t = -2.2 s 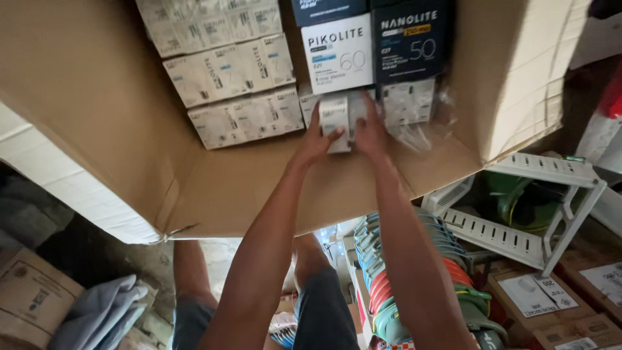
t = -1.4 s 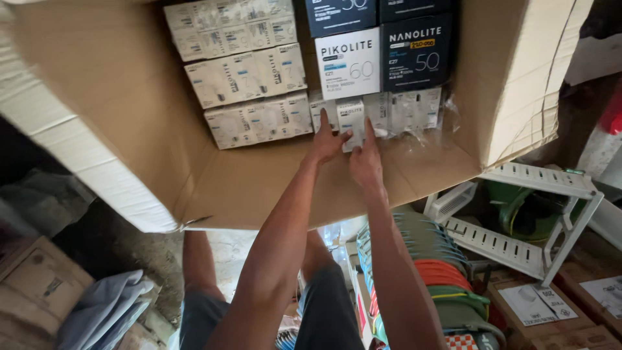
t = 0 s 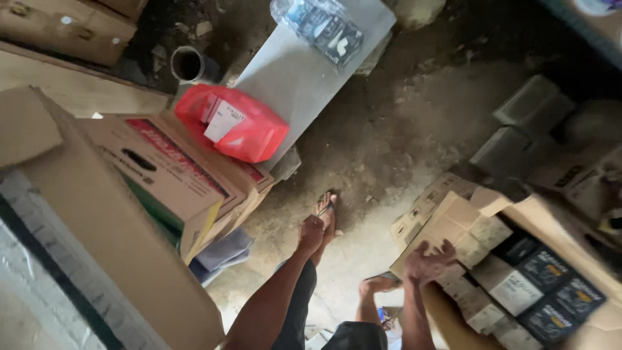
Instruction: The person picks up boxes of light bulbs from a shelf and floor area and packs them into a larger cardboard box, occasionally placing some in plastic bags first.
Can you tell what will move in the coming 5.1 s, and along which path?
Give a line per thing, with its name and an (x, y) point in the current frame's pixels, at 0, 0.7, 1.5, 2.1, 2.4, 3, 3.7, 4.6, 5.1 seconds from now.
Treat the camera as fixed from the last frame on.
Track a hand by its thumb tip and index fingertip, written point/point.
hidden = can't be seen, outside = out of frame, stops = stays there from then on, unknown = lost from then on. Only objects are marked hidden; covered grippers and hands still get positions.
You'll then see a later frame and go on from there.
plastic-wrapped pack of dark bulb boxes: (321, 27) (321, 27) (321, 27) (314, 29) (322, 42) (318, 41) (314, 31) (306, 31) (306, 31)
left hand: (321, 227)/(324, 231) (330, 202)/(322, 188) (310, 68)/(307, 78) (293, 5)/(285, 33) (293, 15)/(286, 34) (293, 14)/(267, 37) (293, 13)/(288, 33) (285, 63)/(274, 70) unknown
right hand: (434, 247)/(448, 246) (395, 182)/(413, 175) (360, 44)/(375, 47) (348, 47)/(343, 39) (395, 71)/(394, 69) (363, 37)/(376, 49) (309, 4)/outside outside outside

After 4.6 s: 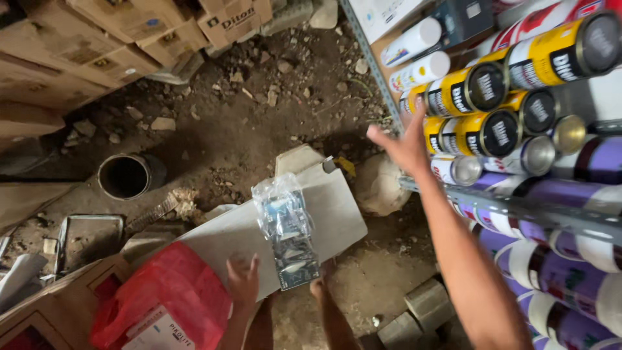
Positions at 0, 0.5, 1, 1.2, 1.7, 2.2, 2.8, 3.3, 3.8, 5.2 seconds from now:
pair of white Pikolite bulb boxes: hidden outside outside outside (401, 241) outside outside outside outside outside
right hand: (374, 134)/(415, 102) outside outside outside (388, 279)/(418, 216) outside outside outside outside outside

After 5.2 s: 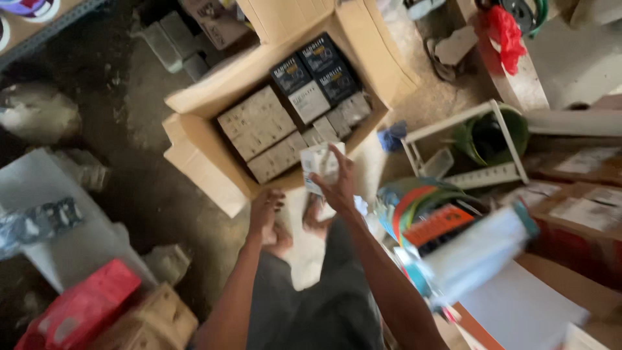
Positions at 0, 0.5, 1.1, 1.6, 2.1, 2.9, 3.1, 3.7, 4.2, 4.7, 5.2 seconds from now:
pair of white Pikolite bulb boxes: (322, 166) (353, 119) (361, 126) (354, 134) (355, 122) (350, 118) (353, 117) (360, 118) (360, 113) (357, 119) (355, 121)
clear plastic wrap holding white boxes: (356, 107) (356, 107) (364, 112) (350, 96) (350, 91) stops
left hand: (282, 200)/(282, 196) (295, 156)/(297, 151) (358, 132)/(361, 123) (345, 112)/(349, 102) (340, 117)/(345, 104) (342, 118)/(345, 102) (347, 124)/(343, 102) (355, 141)/(349, 114) (362, 131)/(351, 104) (351, 130)/(350, 102) (346, 130)/(348, 103)
right hand: (312, 183)/(334, 153) (350, 127)/(362, 102) (359, 132)/(369, 111) (354, 147)/(345, 122) (356, 136)/(341, 111) (353, 121)/(342, 106) (366, 122)/(346, 100) (365, 131)/(360, 96) (359, 122)/(357, 93) (356, 127)/(356, 99) (359, 123)/(350, 105)

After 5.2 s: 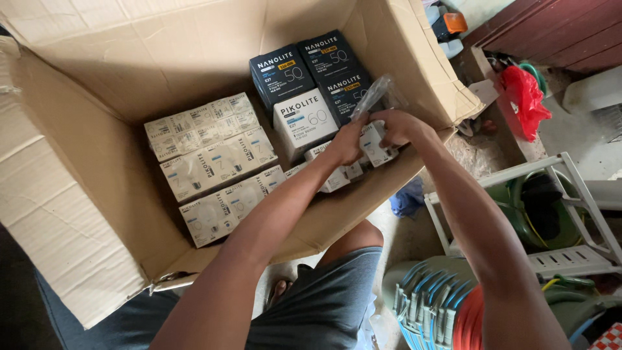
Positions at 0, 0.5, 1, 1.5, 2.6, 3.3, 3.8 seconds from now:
pair of white Pikolite bulb boxes: (377, 144) (385, 139) (387, 138) (384, 135) (386, 134) (375, 146) hidden
left hand: (362, 155)/(370, 112) (383, 172)/(366, 126) (386, 174)/(371, 130) (376, 165)/(364, 131) (378, 165)/(366, 129) (384, 142)/(369, 111) (392, 151)/(385, 127)
right hand: (380, 148)/(368, 122) (380, 135)/(377, 113) (384, 133)/(388, 115) (378, 131)/(386, 115) (380, 130)/(382, 116) (373, 141)/(383, 99) (387, 135)/(387, 121)

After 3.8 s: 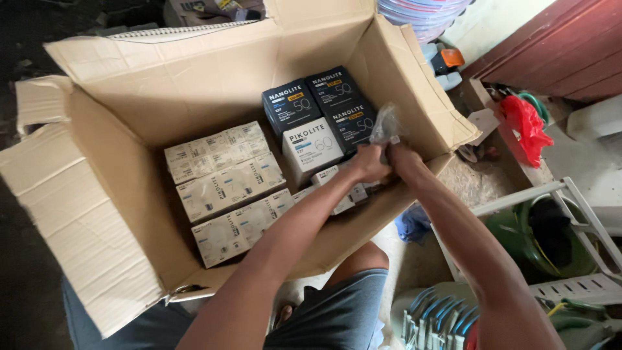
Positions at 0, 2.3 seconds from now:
left hand: (394, 174)/(387, 152) (237, 256)/(235, 240)
right hand: (390, 160)/(390, 147) outside

